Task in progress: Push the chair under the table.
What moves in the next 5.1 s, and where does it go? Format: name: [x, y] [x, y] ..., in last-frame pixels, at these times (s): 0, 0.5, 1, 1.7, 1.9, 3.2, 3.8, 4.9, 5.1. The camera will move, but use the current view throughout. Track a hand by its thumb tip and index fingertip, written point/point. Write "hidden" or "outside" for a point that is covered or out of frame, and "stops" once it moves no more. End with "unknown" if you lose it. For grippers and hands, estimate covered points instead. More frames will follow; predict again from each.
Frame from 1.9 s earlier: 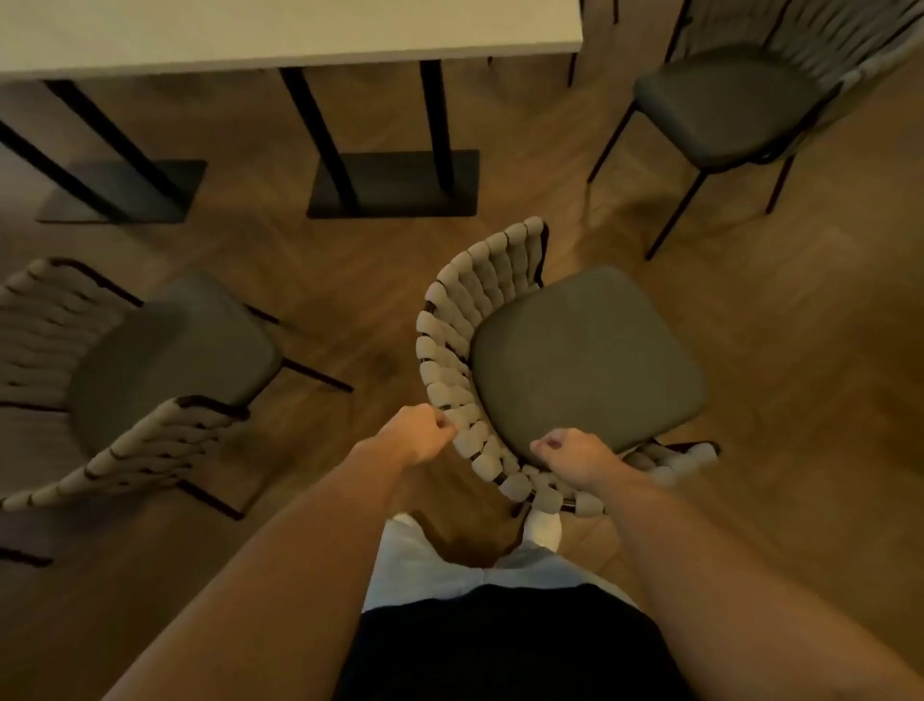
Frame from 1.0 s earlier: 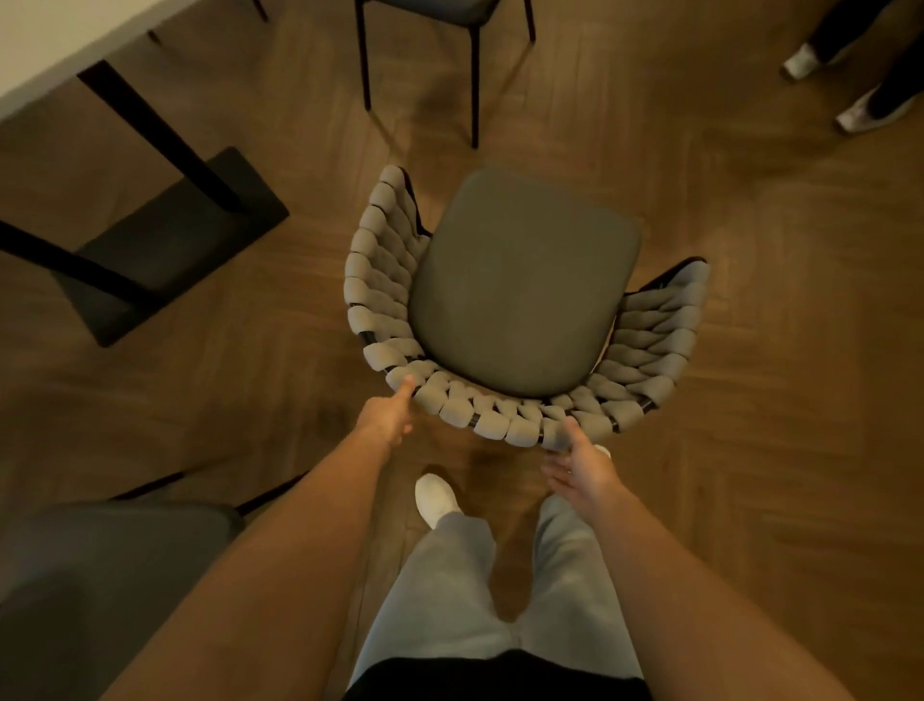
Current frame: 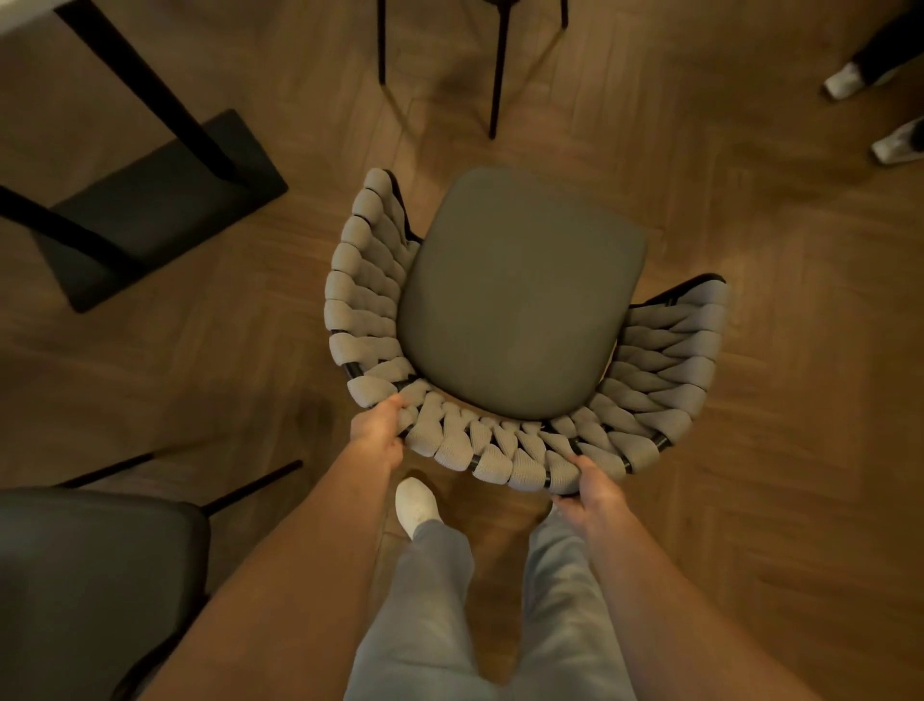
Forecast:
olive-seat woven chair: [515, 321] [460, 328] [445, 336] [427, 352] [427, 353] [337, 275] [287, 210] [96, 387] [96, 387]
left hand: [406, 402]/[402, 401] [392, 449]/[386, 449] [423, 470]/[410, 474] [441, 500]/[440, 506] [461, 523]/[420, 521] [355, 398]/[360, 366] [295, 324]/[301, 294] [121, 540]/[111, 532] [79, 685]/[72, 669]
right hand: [562, 455]/[561, 459] [559, 435]/[557, 439] [571, 390]/[571, 395] [562, 379]/[571, 378] [564, 427]/[588, 380] [449, 338]/[440, 324] [382, 269]/[379, 255] [143, 449]/[165, 416] [85, 588]/[108, 536]

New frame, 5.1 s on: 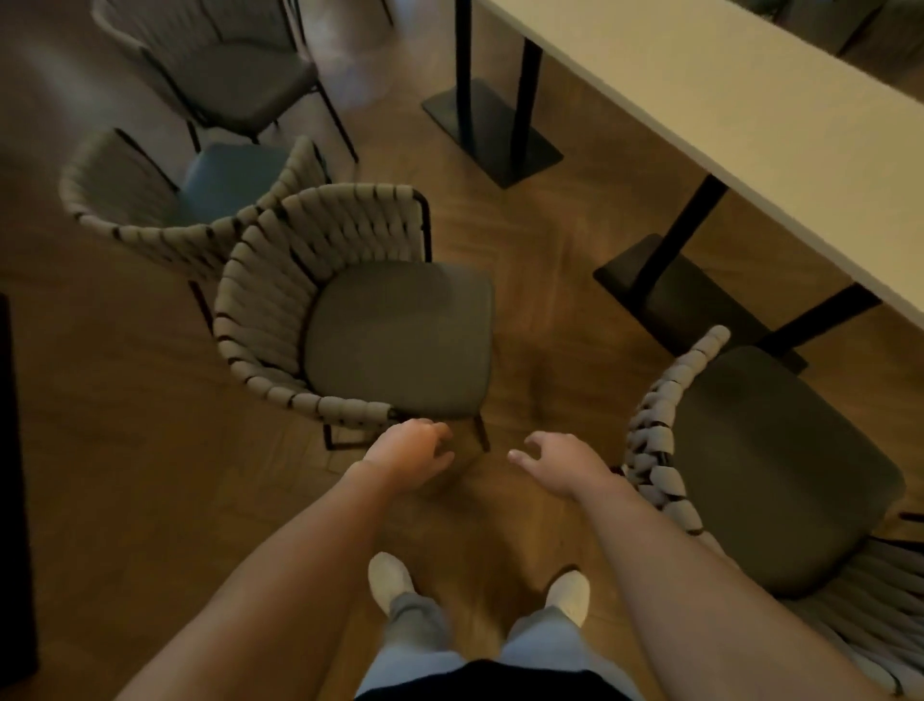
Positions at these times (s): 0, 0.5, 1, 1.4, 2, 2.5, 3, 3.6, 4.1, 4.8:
olive-seat woven chair: [368, 325] [368, 325] [368, 325] [368, 325] [368, 325] [368, 325] [371, 328] [376, 333] [385, 343] [425, 367]
left hand: [453, 452]/[451, 432] [252, 440]/[263, 428] [209, 328]/[210, 328] [211, 264]/[213, 268] [191, 239]/[210, 243] [209, 248]/[220, 253] [244, 234]/[243, 248] [272, 241]/[276, 251] [274, 269]/[278, 277] [304, 338]/[309, 340]
right hand: [511, 449]/[527, 437] [334, 415]/[358, 408] [279, 314]/[303, 313] [268, 279]/[294, 280] [226, 302]/[259, 316] [234, 313]/[258, 334] [214, 299]/[201, 308] [248, 314]/[248, 332] [265, 349]/[264, 370] [339, 418]/[338, 442]

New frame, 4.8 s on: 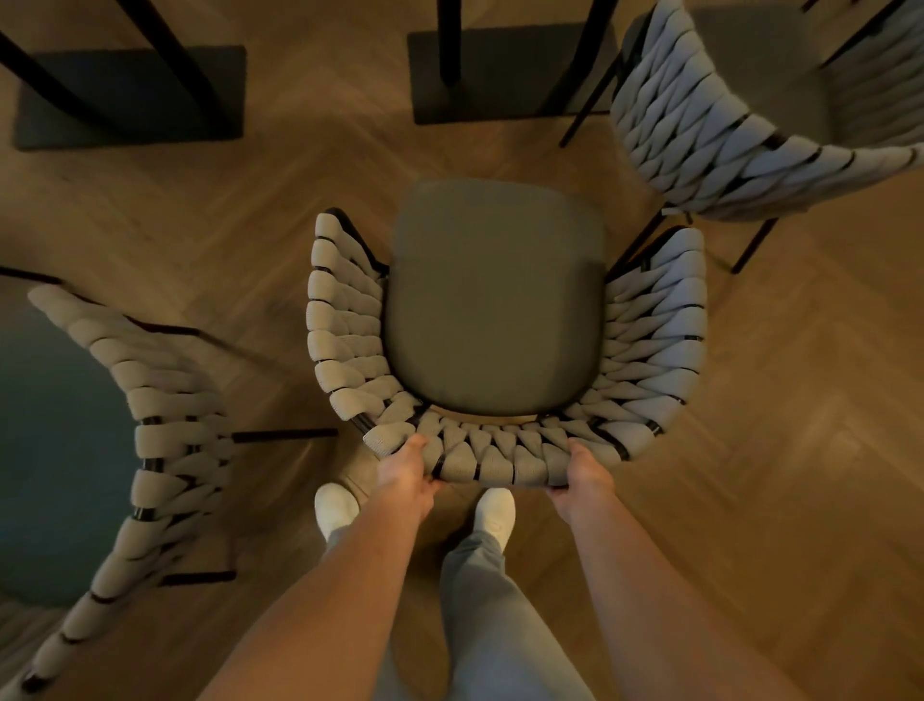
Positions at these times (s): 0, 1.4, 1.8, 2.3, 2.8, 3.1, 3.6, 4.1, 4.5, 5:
olive-seat woven chair: [498, 325] [499, 293] [492, 252] [478, 208] [481, 177] [485, 168] [477, 161] stops
left hand: [428, 440]/[418, 438] [464, 413]/[469, 382] [459, 342]/[464, 317] [462, 268]/[464, 248] [469, 227]/[470, 210] [494, 196]/[471, 177] [344, 206]/[325, 211] [227, 487]/[221, 478] outside/[137, 694] outside
right hand: [563, 440]/[572, 457] [553, 426]/[565, 387] [543, 353]/[556, 322] [543, 269]/[551, 245] [547, 221]/[557, 197] [545, 181]/[558, 181] [451, 159]/[463, 160] [267, 320]/[288, 297] [181, 522]/[211, 478] [82, 582]/[132, 539]

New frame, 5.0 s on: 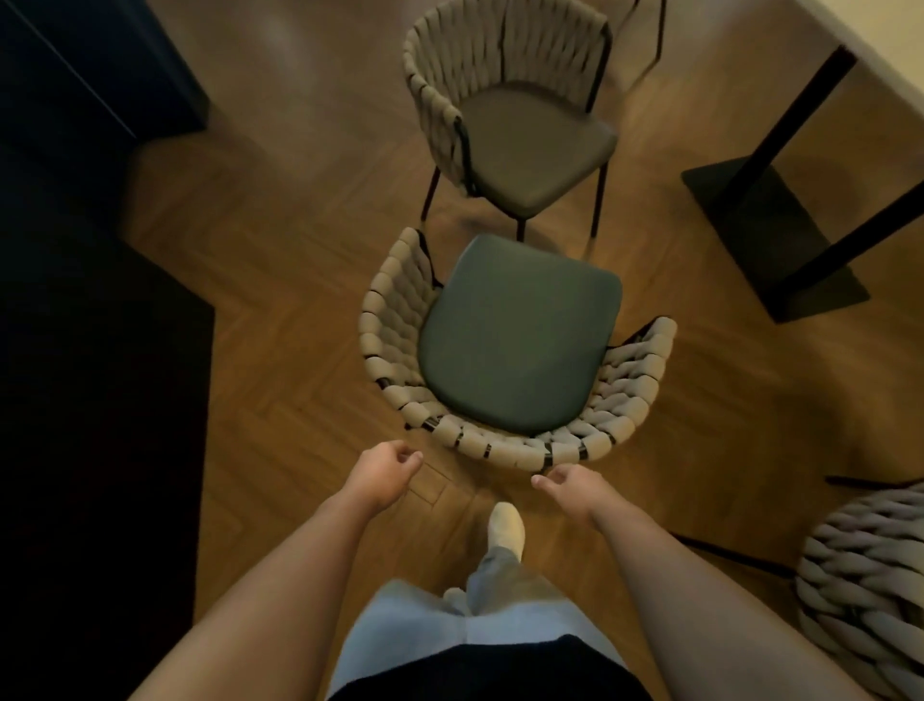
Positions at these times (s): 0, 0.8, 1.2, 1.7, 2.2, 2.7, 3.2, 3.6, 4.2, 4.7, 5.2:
teal-seat woven chair: [513, 354] [516, 366] [520, 366] [528, 375] [523, 402] [538, 410] [564, 409] [568, 405] [572, 409] [624, 394] [687, 377]
left hand: [420, 453]/[416, 448] [407, 379]/[398, 383] [407, 372]/[403, 366] [414, 367]/[409, 361] [402, 370]/[400, 360] [421, 351]/[422, 341] [458, 329]/[460, 324] [466, 320]/[453, 305] [453, 351]/[477, 353] [521, 335]/[540, 341] [612, 326]/[629, 327]
right hand: [534, 476]/[548, 478] [553, 427]/[545, 474] [555, 432]/[539, 467] [557, 443]/[535, 474] [515, 479]/[488, 500] [501, 487]/[475, 506] [511, 471]/[491, 490] [482, 447]/[498, 494] [459, 422]/[494, 433] [533, 404]/[565, 416] [636, 386]/[665, 399]

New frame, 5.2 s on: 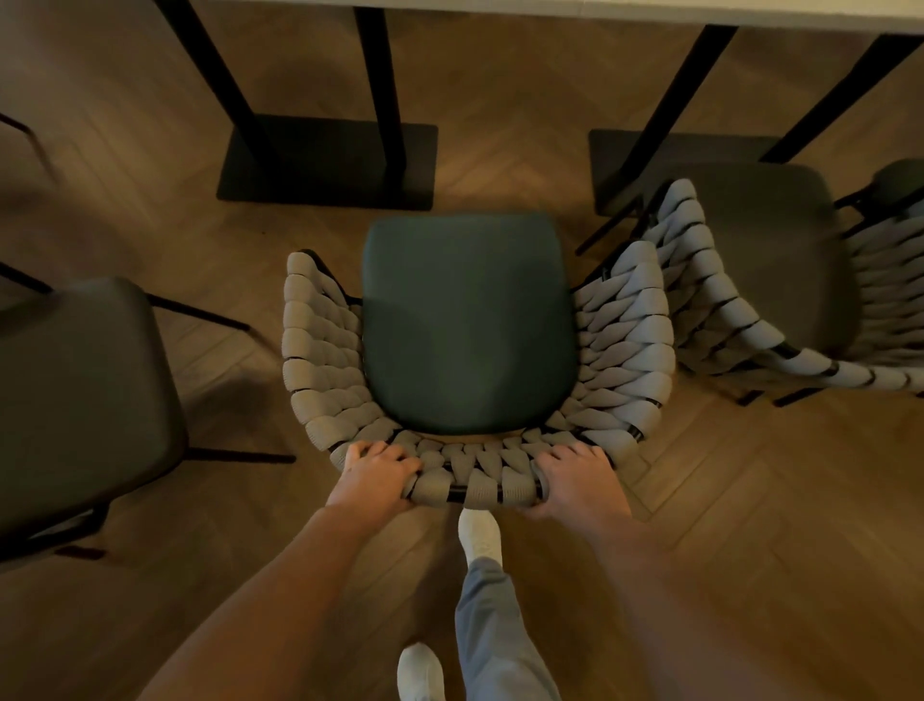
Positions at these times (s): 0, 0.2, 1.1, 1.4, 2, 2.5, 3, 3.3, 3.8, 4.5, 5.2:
teal-seat woven chair: [472, 350] [475, 323] [487, 282] [491, 276] [469, 271] stops
left hand: [418, 487]/[425, 455] [422, 440]/[430, 411] [445, 381]/[443, 347] [431, 352]/[413, 330] [53, 581]/[68, 574] outside outside outside outside outside outside
right hand: [514, 506]/[533, 463] [519, 451]/[536, 415] [522, 386]/[543, 354] [506, 360]/[528, 356] [224, 510]/[269, 483] outside outside outside outside outside outside

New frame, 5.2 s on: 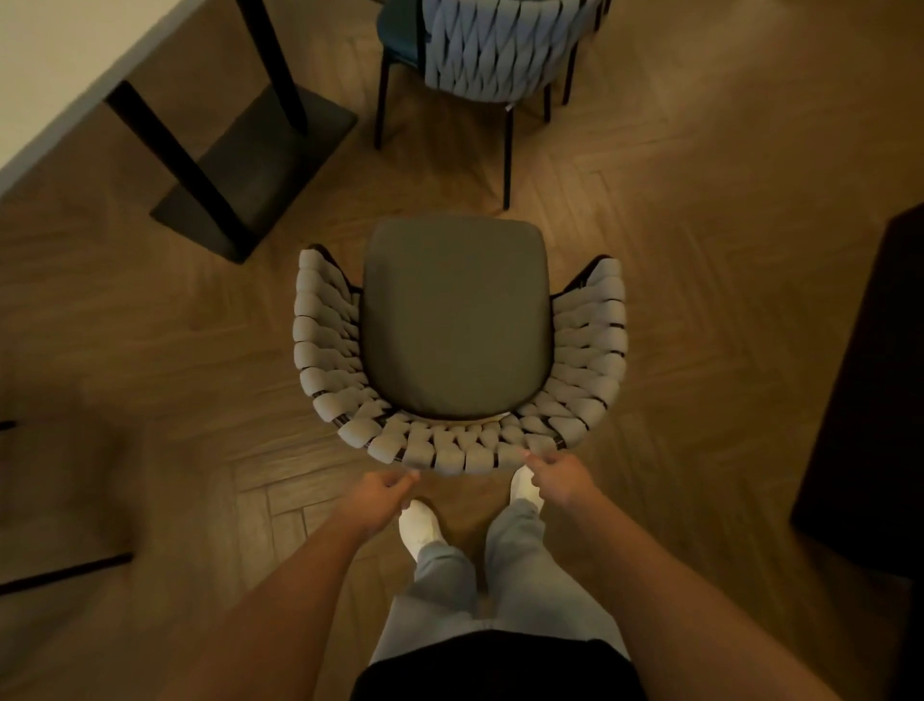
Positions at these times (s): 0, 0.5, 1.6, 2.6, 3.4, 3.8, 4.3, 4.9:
olive-seat woven chair: [458, 340] [461, 342] [463, 300] [461, 243] [466, 233] [447, 227] [410, 201] [397, 167]
left hand: [416, 471]/[411, 493] [384, 416]/[389, 420] [436, 385]/[434, 391] [516, 289]/[510, 308] [561, 284]/[536, 268] [525, 275]/[512, 264] [485, 229]/[473, 220] [470, 178]/[458, 172]
right hand: [527, 452]/[534, 469] [535, 419]/[517, 425] [565, 338]/[566, 347] [584, 200]/[589, 214] [606, 239]/[591, 211] [582, 225]/[562, 210] [534, 177]/[514, 165] [513, 133]/[495, 124]

